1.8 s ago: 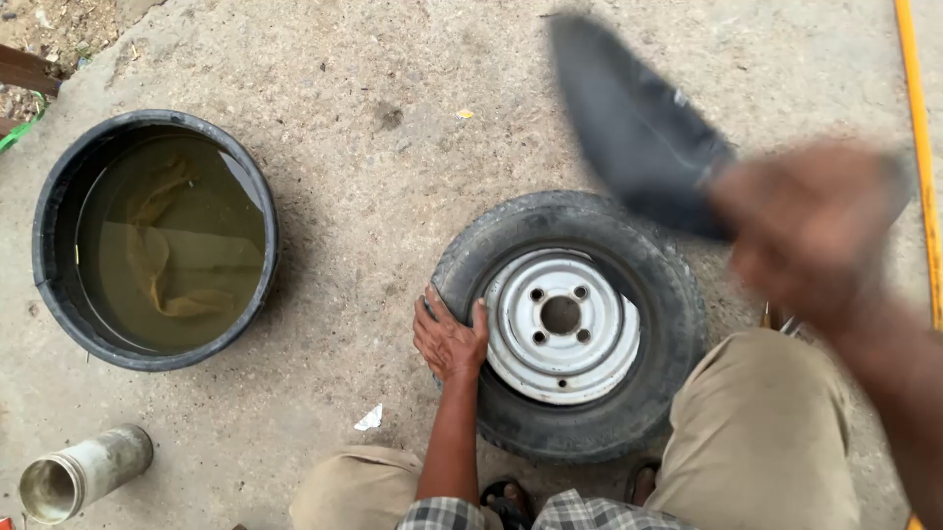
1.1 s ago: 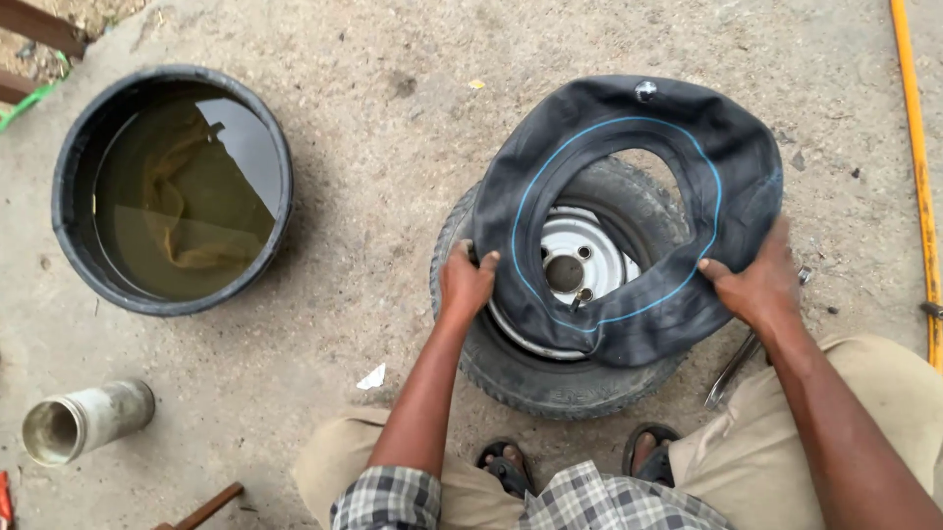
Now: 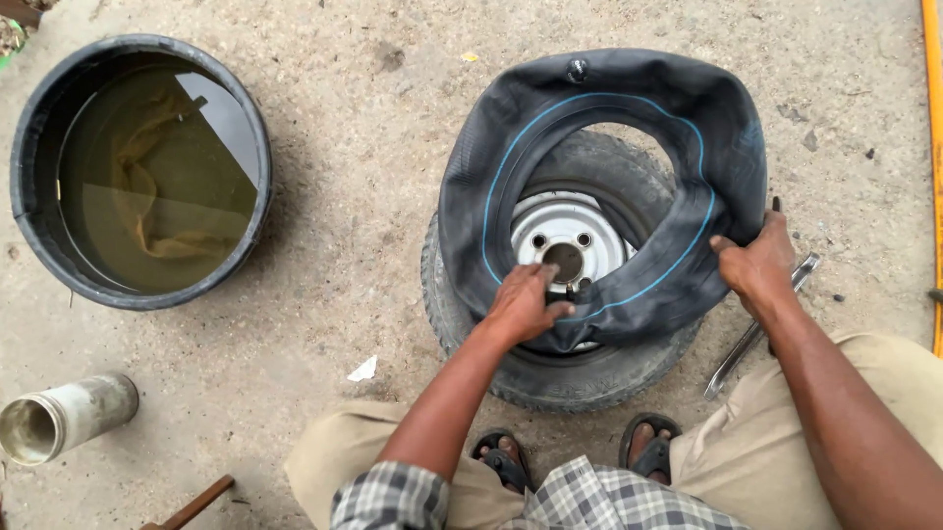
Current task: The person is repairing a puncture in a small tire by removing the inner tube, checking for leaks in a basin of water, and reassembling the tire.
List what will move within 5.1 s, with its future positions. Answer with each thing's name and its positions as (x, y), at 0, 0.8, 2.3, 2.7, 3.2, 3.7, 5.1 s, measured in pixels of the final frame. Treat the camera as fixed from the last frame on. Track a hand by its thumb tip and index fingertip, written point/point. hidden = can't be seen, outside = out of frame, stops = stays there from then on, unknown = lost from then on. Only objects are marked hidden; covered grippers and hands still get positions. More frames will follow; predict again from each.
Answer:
black inner tube with blue stripe: (604, 202) (603, 196) (564, 236) (574, 234) (578, 237) (583, 239) (603, 238)
left hand: (571, 301)/(553, 262) (576, 280)/(564, 277) (551, 323)/(535, 315) (557, 325)/(541, 314) (560, 330)/(546, 319) (561, 336)/(549, 326) (580, 330)/(567, 322)
right hand: (713, 242)/(760, 220) (635, 325)/(646, 310) (782, 350)/(792, 349) (747, 303)/(807, 272) (814, 273)/(838, 274) (802, 258)/(808, 259) (765, 291)/(762, 288)

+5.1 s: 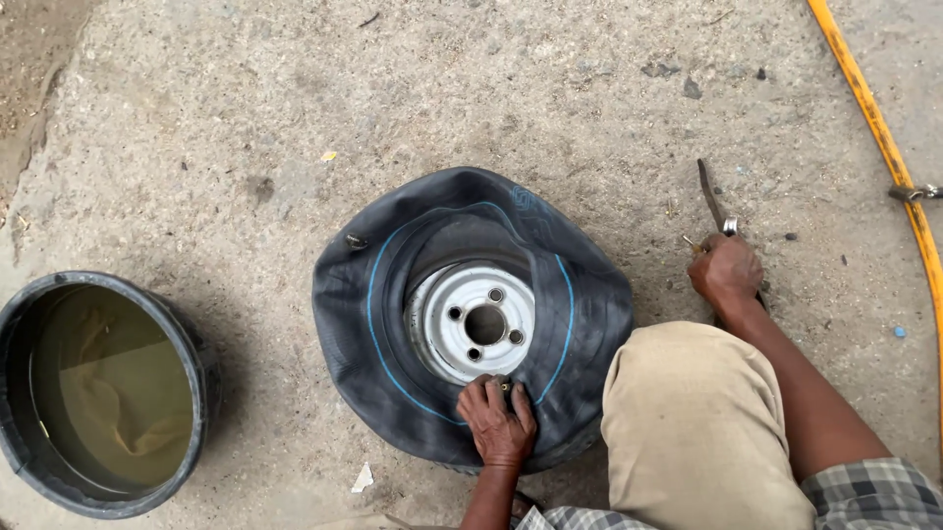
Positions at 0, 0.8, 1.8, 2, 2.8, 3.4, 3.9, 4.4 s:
black inner tube with blue stripe: (470, 318) (467, 314) (484, 269) (487, 266) (496, 263) stops
small yellow-handled valve tool: hidden (534, 322) hidden hidden (527, 315) (519, 331) (503, 340) hidden
tiny metal valve core: (690, 243) hidden (432, 356) (443, 349) (489, 352) (523, 355) hidden hidden
left hand: (517, 384)/(504, 380) (493, 358)/(494, 346) (447, 359)/(438, 336) (451, 355)/(450, 333) (508, 355)/(506, 339) (529, 359)/(523, 347) stops
right hand: (706, 252)/(705, 247) (533, 348)/(529, 336) (513, 360)/(510, 347) (514, 357)/(513, 345) (513, 331)/(517, 312) (507, 338)/(507, 323) (485, 361)/(476, 328) (500, 351)/(483, 326)

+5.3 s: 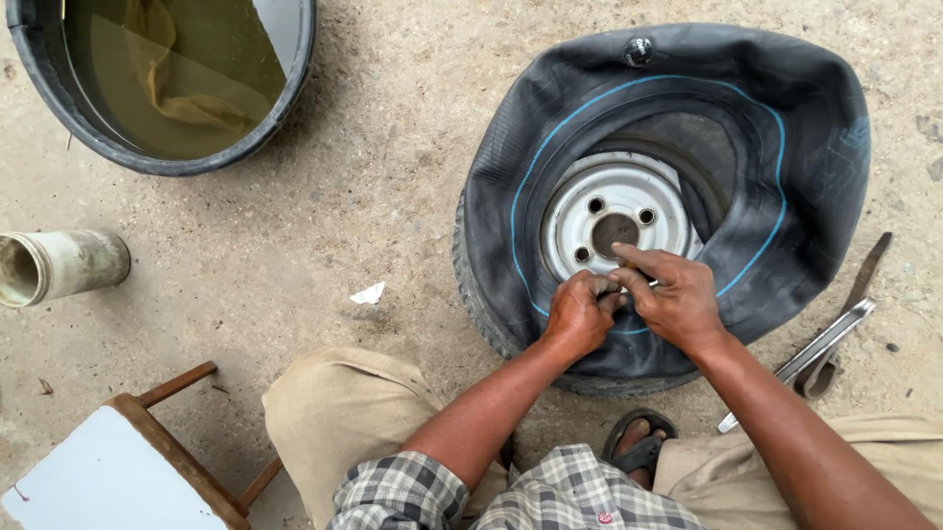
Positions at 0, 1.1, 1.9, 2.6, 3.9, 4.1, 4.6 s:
black inner tube with blue stripe: (660, 202) (658, 204) (659, 206) (661, 201) (652, 220) stops
small yellow-handled valve tool: hidden (633, 271) (622, 269) (624, 273) (785, 207) (770, 205) (742, 201)
left hand: (621, 298)/(616, 292) (615, 297)/(613, 291) (618, 298)/(617, 292) (619, 307)/(603, 299) (606, 310)/(599, 306) (575, 224)/(559, 190) (544, 137)/(507, 81)
right hand: (613, 272)/(613, 241) (609, 276)/(611, 244) (620, 277)/(612, 249) (618, 279)/(609, 269) (772, 204)/(782, 182) (738, 211)/(763, 174) (697, 198)/(776, 148)

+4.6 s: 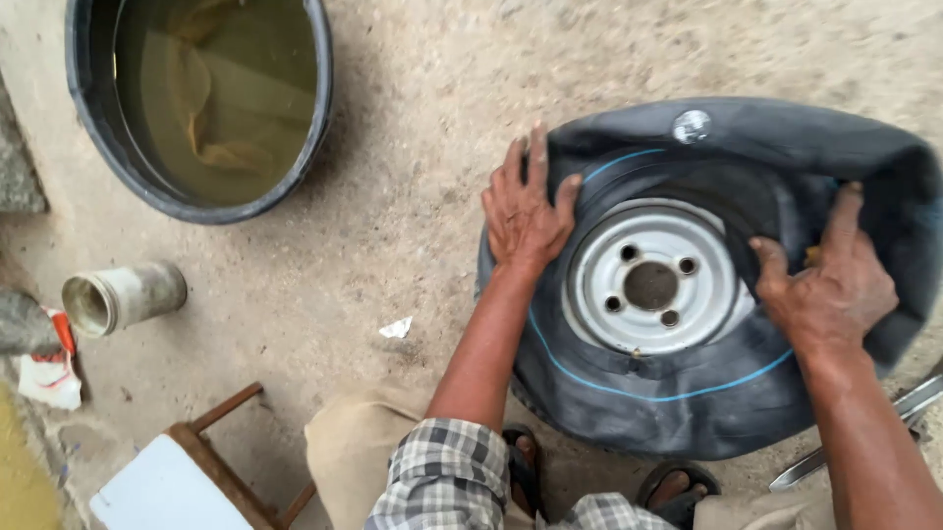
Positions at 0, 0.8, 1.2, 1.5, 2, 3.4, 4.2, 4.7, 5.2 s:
black inner tube with blue stripe: (700, 275) (715, 289) (715, 284) (713, 280) (714, 280) (711, 274) stops
small yellow-handled valve tool: (812, 255) (805, 241) (802, 235) (802, 232) (800, 233) (802, 230) (798, 233) stops
left hand: (577, 181)/(536, 123) (610, 223)/(639, 178) (608, 196)/(624, 186) (628, 202)/(628, 187) (614, 156)/(629, 206) (629, 188)/(645, 203) (632, 200)/(632, 162) (625, 204)/(617, 143) (609, 178)/(610, 151)
right hand: (756, 245)/(860, 196) (753, 243)/(842, 171) (754, 241)/(843, 171) (753, 240)/(845, 173) (751, 239)/(842, 172) (753, 237)/(845, 173) (752, 240)/(839, 176) stops

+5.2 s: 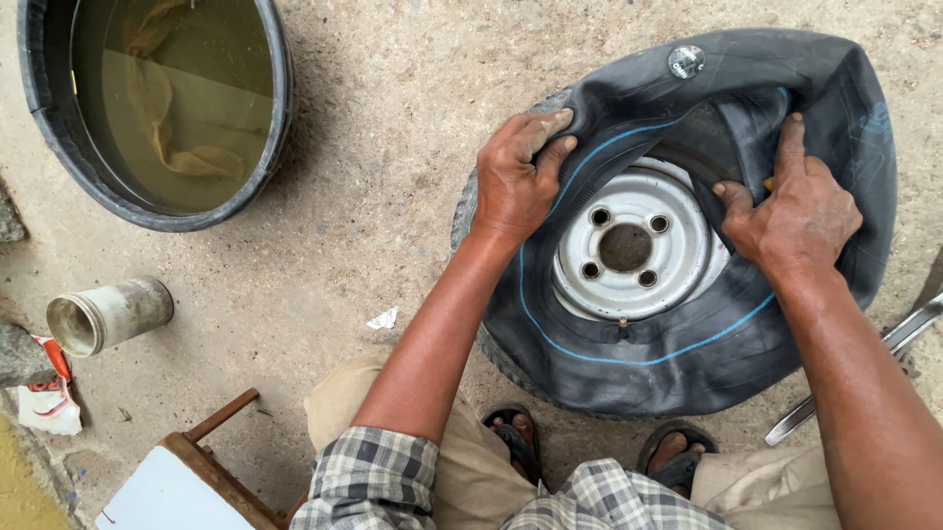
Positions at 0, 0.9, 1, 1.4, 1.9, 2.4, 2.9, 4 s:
black inner tube with blue stripe: (684, 225) (684, 228) (682, 227) (680, 226) (682, 232) (677, 233) (651, 238) (657, 257)
small yellow-handled valve tool: (769, 184) (769, 183) (769, 184) (769, 186) (780, 184) (909, 189) (883, 203) (942, 181)
left hand: (570, 139)/(568, 112) (543, 117)/(556, 107) (543, 116)/(558, 106) (529, 113)/(532, 89) (506, 171)/(491, 160) (492, 206)/(469, 188) (464, 192)/(447, 168) (480, 171)/(446, 148)
right hand: (723, 193)/(800, 118) (722, 194)/(799, 118) (724, 194)/(799, 118) (721, 195)/(799, 121) (727, 194)/(813, 117) (854, 181)/(881, 176) (812, 222)/(861, 234) (892, 169)/(938, 165)

